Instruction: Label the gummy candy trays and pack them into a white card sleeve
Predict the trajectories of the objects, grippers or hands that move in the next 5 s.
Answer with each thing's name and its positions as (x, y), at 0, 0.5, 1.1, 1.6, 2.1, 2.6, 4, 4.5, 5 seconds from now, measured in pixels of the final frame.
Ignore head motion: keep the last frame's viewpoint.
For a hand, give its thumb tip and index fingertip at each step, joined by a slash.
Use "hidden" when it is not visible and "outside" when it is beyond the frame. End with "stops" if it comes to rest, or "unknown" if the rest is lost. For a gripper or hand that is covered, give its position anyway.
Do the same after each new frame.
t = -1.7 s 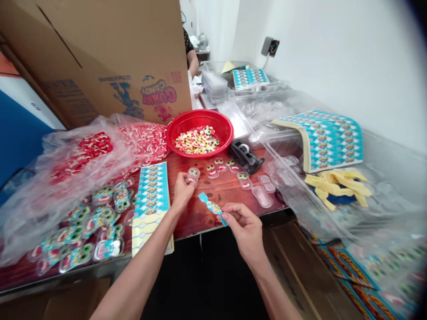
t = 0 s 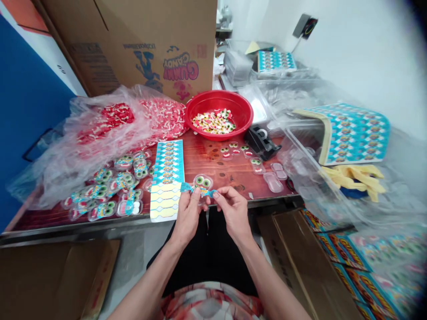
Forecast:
blue and yellow sticker sheet: (168, 178) (168, 178) (168, 178) (168, 178) (168, 178) (168, 178) (182, 186) (185, 187) (165, 177)
clear gummy candy tray: (202, 187) (197, 194) (186, 189) (184, 194) (173, 190) (180, 199) hidden hidden hidden
blue candy label sticker: (199, 190) (196, 195) (193, 191) (190, 192) (181, 192) (183, 203) hidden hidden hidden
blue candy label sticker: hidden hidden hidden hidden hidden hidden hidden (184, 185) (241, 163)
left hand: (203, 187)/(204, 193) (204, 200)/(204, 191) (185, 196)/(193, 195) (187, 193)/(191, 195) (176, 191)/(184, 198) (184, 199)/(190, 201) (179, 194)/(182, 192) (182, 193)/(185, 193) (158, 181)/(145, 173)
right hand: (215, 193)/(215, 196) (197, 203)/(211, 189) (187, 200)/(197, 178) (199, 192)/(199, 195) (182, 203)/(177, 195) (188, 199)/(188, 203) (182, 191)/(175, 192) (188, 185)/(186, 189) (250, 171)/(252, 168)

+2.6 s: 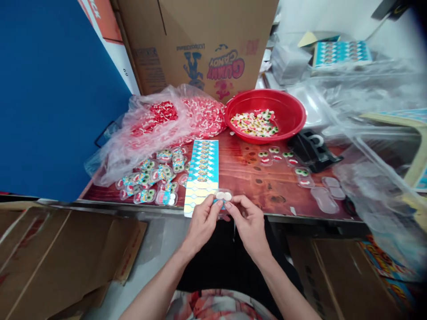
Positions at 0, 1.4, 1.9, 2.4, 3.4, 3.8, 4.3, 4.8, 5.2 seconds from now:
blue and yellow sticker sheet: (202, 176) (217, 186) (220, 187) (200, 174) stops
clear gummy candy tray: (264, 157) (264, 157) (264, 157) (264, 157) (261, 178) (254, 192) (253, 193) (254, 195) (248, 195)
blue candy label sticker: hidden hidden (225, 186) (293, 172) (288, 184) (250, 195) (248, 194) (249, 196) (244, 204)
left hand: (224, 200)/(228, 204) (218, 194)/(220, 193) (221, 193)/(224, 194) (195, 177)/(183, 167) (262, 181)/(256, 179) (257, 199)/(250, 191) (255, 192)/(251, 192) (259, 194)/(257, 197) (256, 202)/(248, 192)
right hand: (227, 201)/(225, 204) (221, 191)/(213, 191) (229, 187)/(226, 190) (306, 183)/(309, 180) (295, 192)/(296, 192) (265, 201)/(266, 201) (261, 198)/(262, 199) (259, 199)/(261, 194) (247, 203)/(255, 186)

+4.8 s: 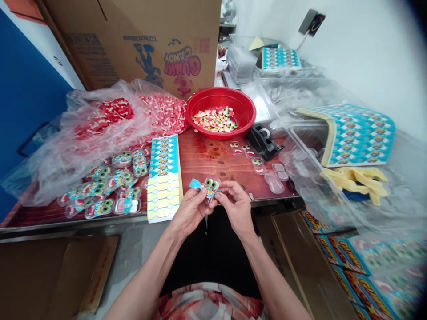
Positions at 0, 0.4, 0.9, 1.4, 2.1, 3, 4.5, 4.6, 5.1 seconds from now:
clear gummy candy tray: (211, 189) (203, 191) (194, 185) (190, 188) (182, 189) (183, 189) (181, 192) (182, 193) (178, 190)
blue candy label sticker: (207, 191) (201, 199) (197, 189) (192, 191) (183, 194) (186, 193) (185, 194) (184, 195) (180, 193)
left hand: (213, 188)/(214, 190) (209, 196)/(206, 187) (192, 188)/(199, 189) (191, 189)/(195, 196) (183, 193)/(187, 202) (183, 194)/(188, 202) (184, 193)/(187, 198) (183, 194)/(187, 200) (179, 194)/(183, 203)
right hand: (216, 193)/(218, 187) (203, 198)/(209, 181) (191, 198)/(200, 179) (200, 192)/(199, 196) (188, 191)/(186, 197) (190, 199)/(187, 194) (194, 192)/(195, 198) (195, 194)/(195, 199) (187, 196)/(183, 202)

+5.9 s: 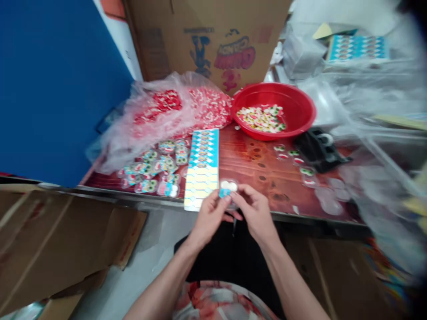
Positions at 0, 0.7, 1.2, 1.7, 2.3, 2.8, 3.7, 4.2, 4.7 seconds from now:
blue and yellow sticker sheet: (203, 168) (203, 168) (214, 175) (215, 179) (213, 184) (202, 186) (211, 190) (198, 178) (196, 178)
clear gummy candy tray: (228, 193) (147, 143) hidden hidden hidden hidden hidden hidden hidden
clear gummy candy tray: (281, 153) (281, 153) (281, 153) (266, 153) (251, 162) (251, 162) (251, 162) (251, 162) (255, 159)
clear gummy candy tray: (296, 156) (296, 156) (296, 156) (282, 156) (269, 165) stops
clear gummy candy tray: (308, 176) (308, 176) (308, 176) (296, 176) (282, 185) stops
blue candy label sticker: hidden hidden hidden hidden hidden hidden (218, 176) (287, 165) (290, 174)
left hand: (233, 194)/(235, 194) (150, 154)/(147, 150) (206, 178)/(197, 166) (203, 180)/(197, 175) (207, 185)/(202, 182) (201, 187)/(205, 188) (193, 184)/(195, 187) (190, 175)/(184, 168) (256, 162)/(249, 158)
right hand: (230, 194)/(230, 193) (216, 190)/(218, 182) (257, 181)/(261, 171) (261, 172)/(269, 157) (228, 182)/(221, 178) (205, 185)/(199, 183) (224, 174)/(224, 177) (302, 177)/(307, 175) (305, 189)/(302, 190)

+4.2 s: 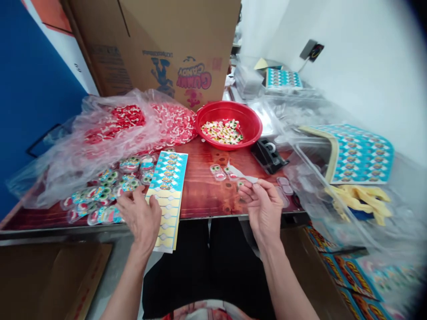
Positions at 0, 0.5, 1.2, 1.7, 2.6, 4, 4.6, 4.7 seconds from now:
clear gummy candy tray: (218, 172) (220, 170) (208, 200) (208, 202) (210, 209) (189, 201) (113, 171) hidden
blue candy label sticker: (240, 175) (244, 182) (208, 201) (204, 205) (205, 213) (192, 204) hidden hidden
left hand: (156, 195)/(149, 188) (221, 172)/(215, 169) (211, 206)/(207, 203) (209, 211)/(206, 210) (211, 215)/(211, 217) (188, 203)/(188, 217) (121, 177)/(125, 178) (116, 170)/(112, 166)
right hand: (252, 185)/(256, 182) (256, 194)/(255, 195) (224, 208)/(225, 206) (216, 210)/(217, 208) (209, 217)/(216, 203) (194, 209)/(190, 215) (186, 211)/(184, 209) (183, 209)/(186, 197)

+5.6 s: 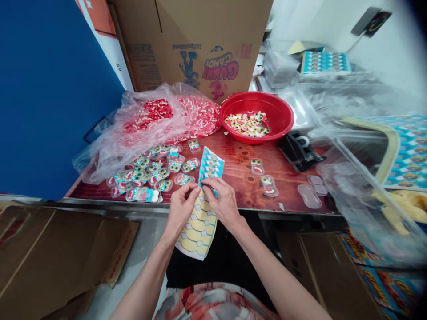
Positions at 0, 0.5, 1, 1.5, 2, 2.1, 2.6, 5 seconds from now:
blue and yellow sticker sheet: (203, 200) (207, 198) (212, 184) (196, 177) stops
clear gummy candy tray: (269, 186) (269, 186) (269, 186) (269, 186) (268, 182) (271, 186) (253, 191) (240, 189)
blue candy label sticker: hidden hidden (228, 176) (304, 183) (295, 188) (290, 189) (248, 190) (235, 193)
left hand: (203, 189)/(204, 188) (213, 191)/(218, 194) (193, 176)/(196, 177) (234, 175)/(229, 174) (268, 188)/(267, 182) (269, 190)/(266, 185) (252, 197)/(246, 187) unknown
right hand: (207, 186)/(198, 184) (217, 189)/(209, 193) (241, 172)/(241, 175) (325, 191)/(315, 187) (313, 200)/(312, 197) (306, 200)/(306, 197) (260, 200)/(259, 196) (246, 196)/(245, 198)

